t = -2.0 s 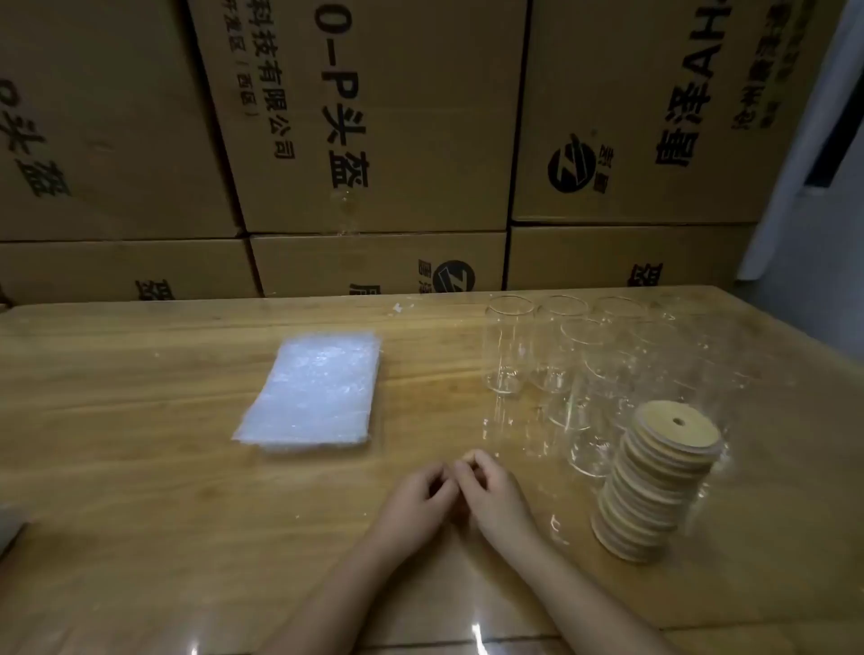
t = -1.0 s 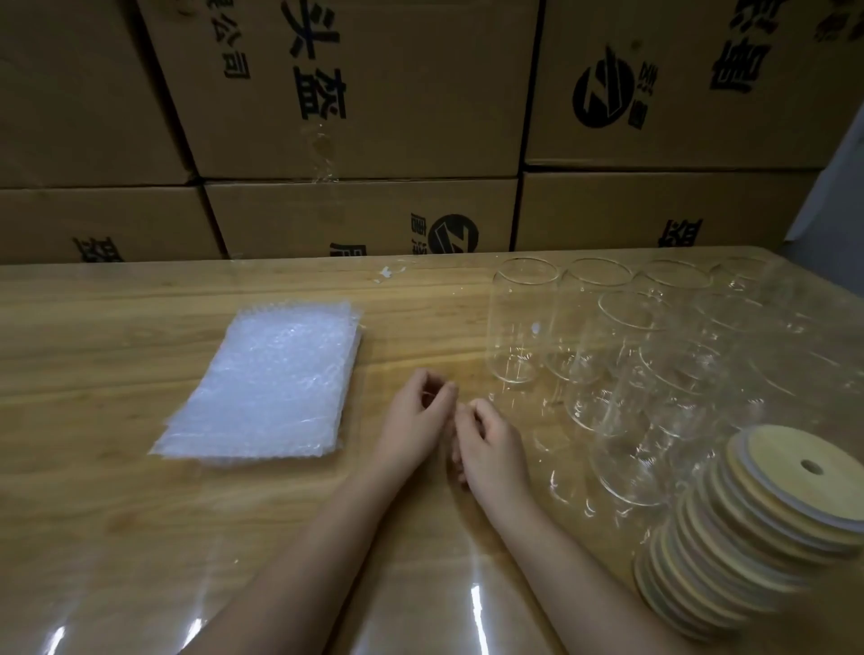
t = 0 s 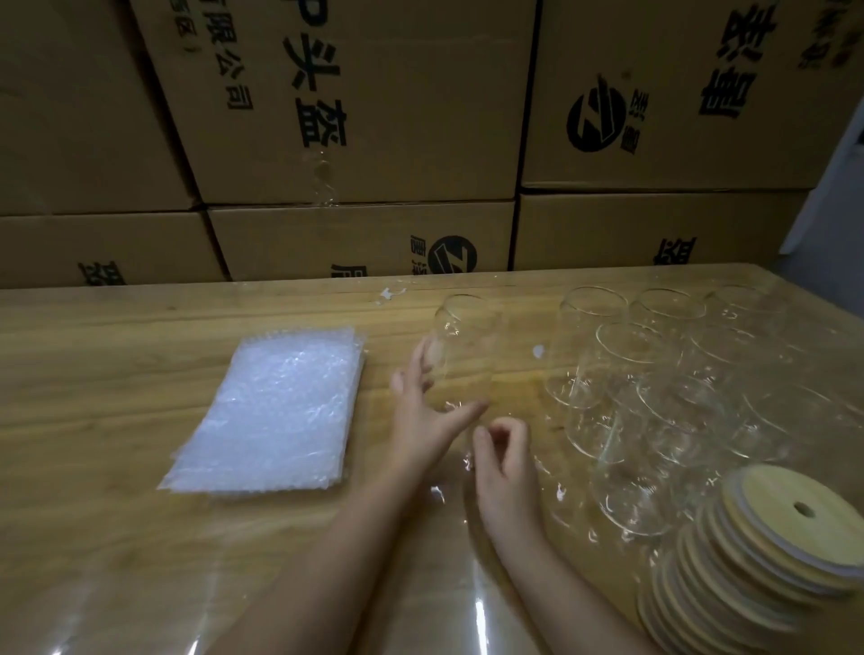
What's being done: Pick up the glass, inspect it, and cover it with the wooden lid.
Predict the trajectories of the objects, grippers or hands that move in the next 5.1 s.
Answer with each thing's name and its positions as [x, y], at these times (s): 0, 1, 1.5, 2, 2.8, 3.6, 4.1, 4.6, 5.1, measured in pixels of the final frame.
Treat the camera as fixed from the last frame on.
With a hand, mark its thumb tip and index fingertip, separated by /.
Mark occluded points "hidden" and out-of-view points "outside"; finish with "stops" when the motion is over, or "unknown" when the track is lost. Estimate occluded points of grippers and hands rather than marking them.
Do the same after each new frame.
clear drinking glass: [462, 357] [441, 405] [425, 412] [431, 429] [424, 428] [412, 405] [431, 432] [430, 440] [421, 439]
left hand: [493, 402]/[434, 329] [405, 414]/[386, 382] [388, 401]/[370, 370] [378, 402]/[383, 382] [373, 395]/[365, 369] [357, 393]/[352, 372] [383, 405]/[383, 372] [380, 404]/[385, 372] [360, 394]/[403, 395]
right hand: [473, 431]/[476, 437] [510, 408]/[508, 388] [486, 414]/[487, 398] [491, 404]/[489, 377] [493, 414]/[462, 422] [463, 418]/[475, 384] [484, 418]/[498, 378] [496, 417]/[483, 392] [456, 457]/[475, 393]

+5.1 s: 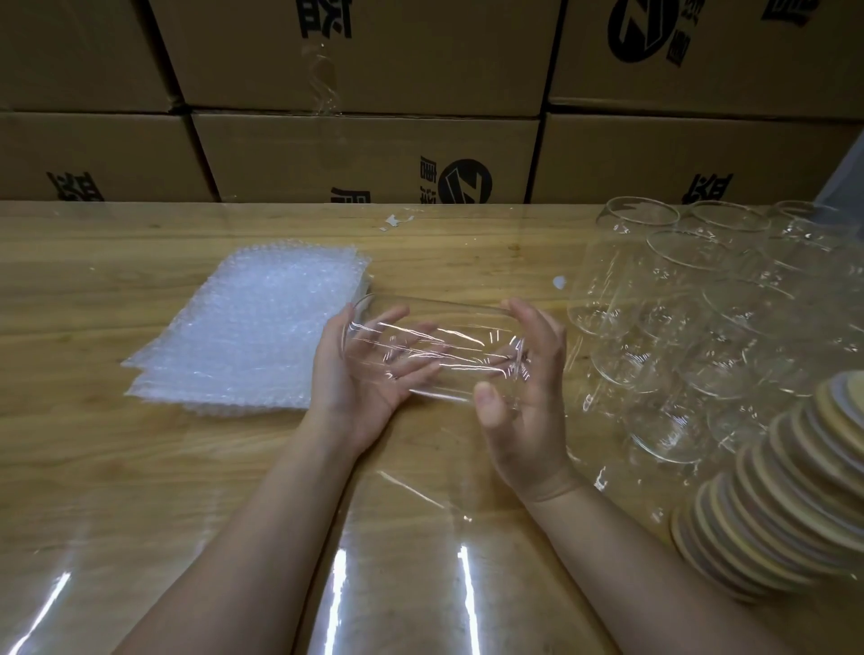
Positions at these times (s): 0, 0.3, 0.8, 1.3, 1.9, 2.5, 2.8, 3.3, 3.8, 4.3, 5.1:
clear drinking glass: [439, 348] [449, 343] [466, 325] [437, 354] [468, 342] [488, 335] [477, 291] [455, 283] [438, 289] [465, 303] [448, 338]
left hand: [367, 301]/[414, 311] [367, 310]/[395, 303] [390, 313]/[393, 285] [357, 305]/[392, 299] [412, 315]/[415, 298] [443, 325]/[447, 304] [446, 332]/[441, 262] [481, 239]/[424, 182] [423, 233]/[408, 209] [455, 247]/[451, 216] [501, 312]/[431, 240]
right hand: [480, 368]/[505, 297] [505, 338]/[519, 295] [509, 321]/[535, 294] [494, 351]/[498, 308] [530, 327]/[545, 291] [525, 315]/[543, 301] [517, 259]/[519, 234] [480, 251]/[504, 197] [444, 281]/[431, 216] [517, 226]/[517, 198] [496, 296]/[481, 270]

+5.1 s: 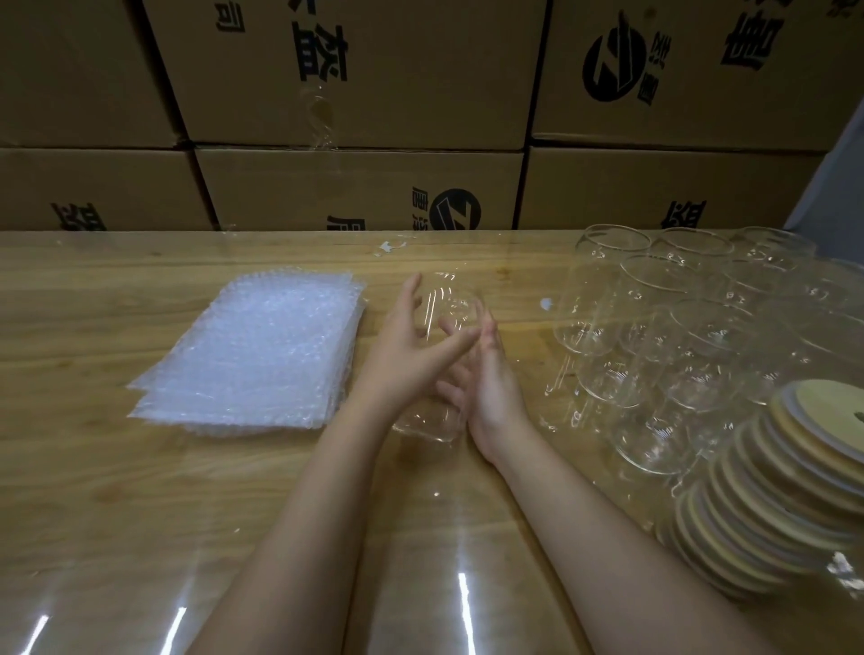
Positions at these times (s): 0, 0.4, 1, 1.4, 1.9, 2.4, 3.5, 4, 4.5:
clear drinking glass: [440, 358] [435, 332] [413, 327] [452, 367] [464, 368] [459, 319] [453, 318] [438, 327] [457, 339]
round wooden lid: [832, 416] [832, 416] [832, 416] [832, 416] [832, 416] [832, 416] [832, 416] [651, 327] [491, 247]
left hand: [489, 333]/[423, 267] [438, 299]/[376, 260] [363, 306]/[407, 310] [418, 305]/[470, 351] [465, 329]/[474, 347] [491, 337]/[410, 267] [495, 289]/[465, 228] unknown
right hand: [484, 318]/[471, 294] [475, 315]/[444, 303] [432, 347]/[416, 315] [473, 319]/[463, 295] [503, 309]/[481, 318] [502, 312]/[457, 310] [429, 349]/[453, 311] [428, 356]/[460, 313] [426, 359]/[451, 313]

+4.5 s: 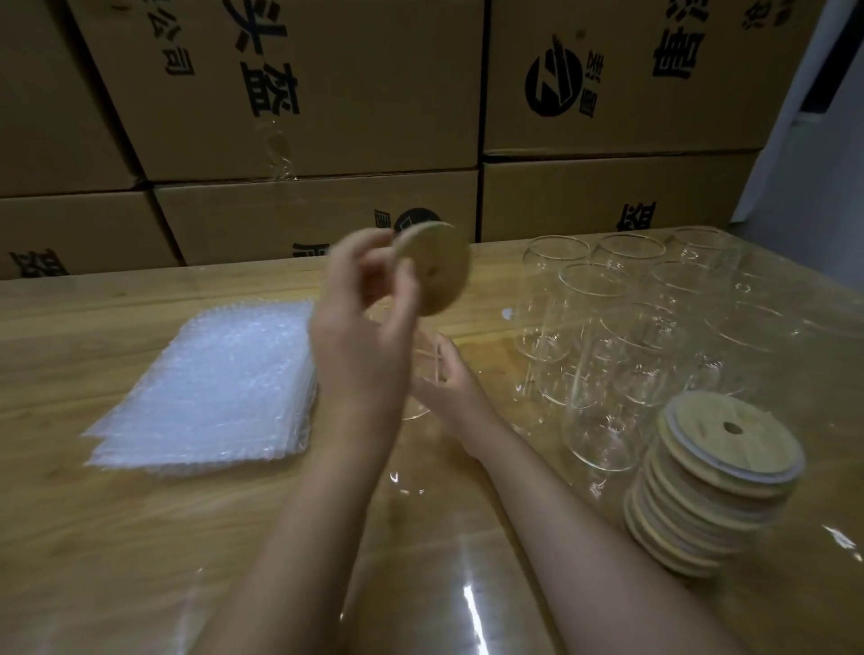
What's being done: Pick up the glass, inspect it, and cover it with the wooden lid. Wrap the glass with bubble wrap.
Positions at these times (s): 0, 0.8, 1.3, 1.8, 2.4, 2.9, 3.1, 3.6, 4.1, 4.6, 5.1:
clear drinking glass: [412, 358] [393, 357] [399, 360] [392, 363] [393, 357] [390, 360] [388, 359] [374, 366] stops
round wooden lid: [431, 269] [368, 288] [391, 292] [377, 296] [392, 287] [391, 289] [389, 288] [369, 284] stops
bubble wrap pouch: [216, 382] [216, 382] [216, 382] [216, 382] [216, 382] [216, 382] [214, 379] [252, 370] [301, 231] [328, 324] [321, 250]
left hand: [417, 268]/[409, 241] [365, 295]/[330, 232] [404, 311]/[398, 282] [413, 297]/[374, 258] [363, 320]/[369, 300] [328, 319]/[332, 314] [303, 366]/[265, 354] [209, 333]/[229, 338] [97, 165]/[147, 161] [216, 255]/[202, 220] [381, 244]/[363, 271]
right hand: [382, 379]/[408, 332] [378, 385]/[406, 330] [393, 382]/[405, 328] [380, 383]/[403, 328] [392, 377]/[408, 331] [390, 375]/[412, 330] [391, 374]/[413, 327] [426, 336]/[441, 299] [351, 262]/[443, 153] [392, 275]/[403, 288] [338, 271]/[395, 290]

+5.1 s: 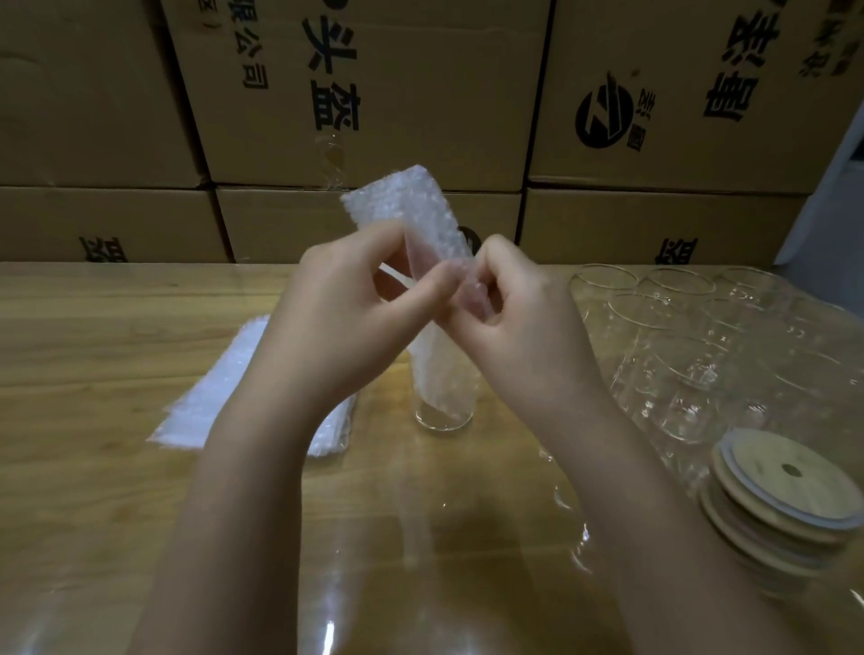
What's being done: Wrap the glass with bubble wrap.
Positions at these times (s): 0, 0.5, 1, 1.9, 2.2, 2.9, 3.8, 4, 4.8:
clear drinking glass: [444, 378] [444, 378] [444, 378] hidden hidden [448, 372] [449, 370] [451, 369] [490, 206]
round wooden lid: [442, 297] [442, 297] [442, 297] hidden hidden [455, 309] [459, 317] [460, 319] [633, 203]
bubble wrap pouch: [425, 263] [418, 290] [394, 281] [550, 292] [443, 325] [401, 331] [393, 340] [394, 340] [400, 345]
left hand: [463, 262]/[441, 284] [357, 283]/[370, 268] [321, 238]/[323, 262] [538, 245]/[523, 244] [418, 233]/[404, 238] [363, 246]/[365, 252] [365, 269]/[368, 272] [365, 271]/[369, 274] [371, 276]/[376, 285]
right hand: [417, 283]/[472, 304] [475, 260]/[487, 280] [455, 272]/[476, 246] [449, 318]/[426, 318] [420, 333]/[407, 351] [437, 360]/[454, 289] [420, 358]/[462, 313] [420, 373]/[466, 325] [580, 180]/[613, 196]

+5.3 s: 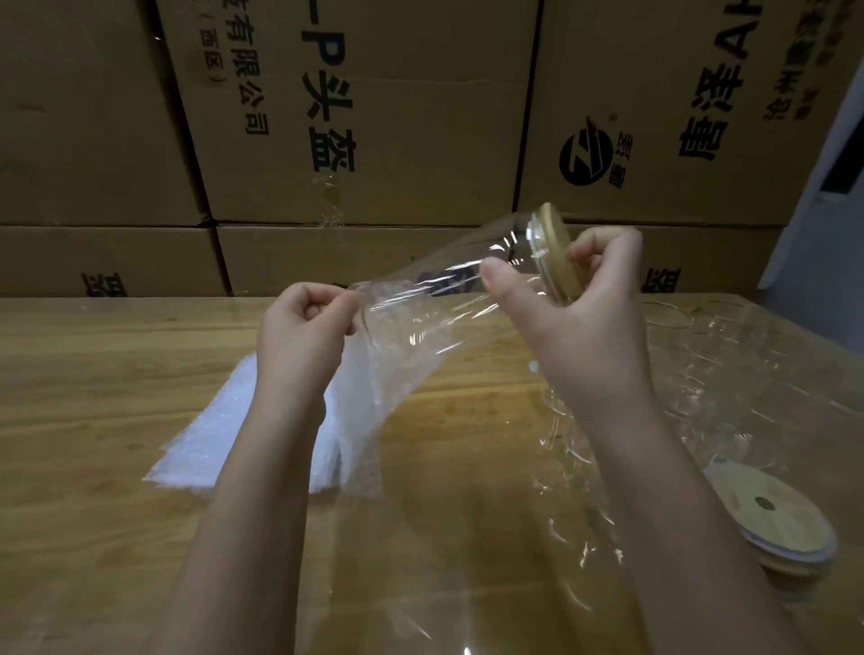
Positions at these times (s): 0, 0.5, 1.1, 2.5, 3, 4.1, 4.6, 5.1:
clear drinking glass: [452, 290] [440, 325] [436, 373] [391, 410] [410, 448] [419, 446] [408, 453] [409, 454]
round wooden lid: [555, 257] [482, 290] [448, 332] [373, 375] [404, 382] [436, 367] [410, 382] [409, 380]
bubble wrap pouch: [381, 371] [415, 361] [427, 393] [402, 401] [417, 426] [413, 446] [409, 430] [409, 430]
left hand: [351, 299]/[352, 303] [396, 296]/[397, 307] [399, 316]/[399, 331] [329, 324]/[335, 339] [361, 343]/[362, 364] [388, 351]/[380, 376] [350, 327]/[359, 317] [368, 364]/[370, 364]
right hand: [485, 258]/[565, 249] [417, 334]/[489, 290] [418, 389]/[451, 337] [450, 355]/[458, 373] [488, 315]/[473, 310] [402, 388]/[408, 342] [471, 348]/[426, 326] [494, 345]/[481, 361]

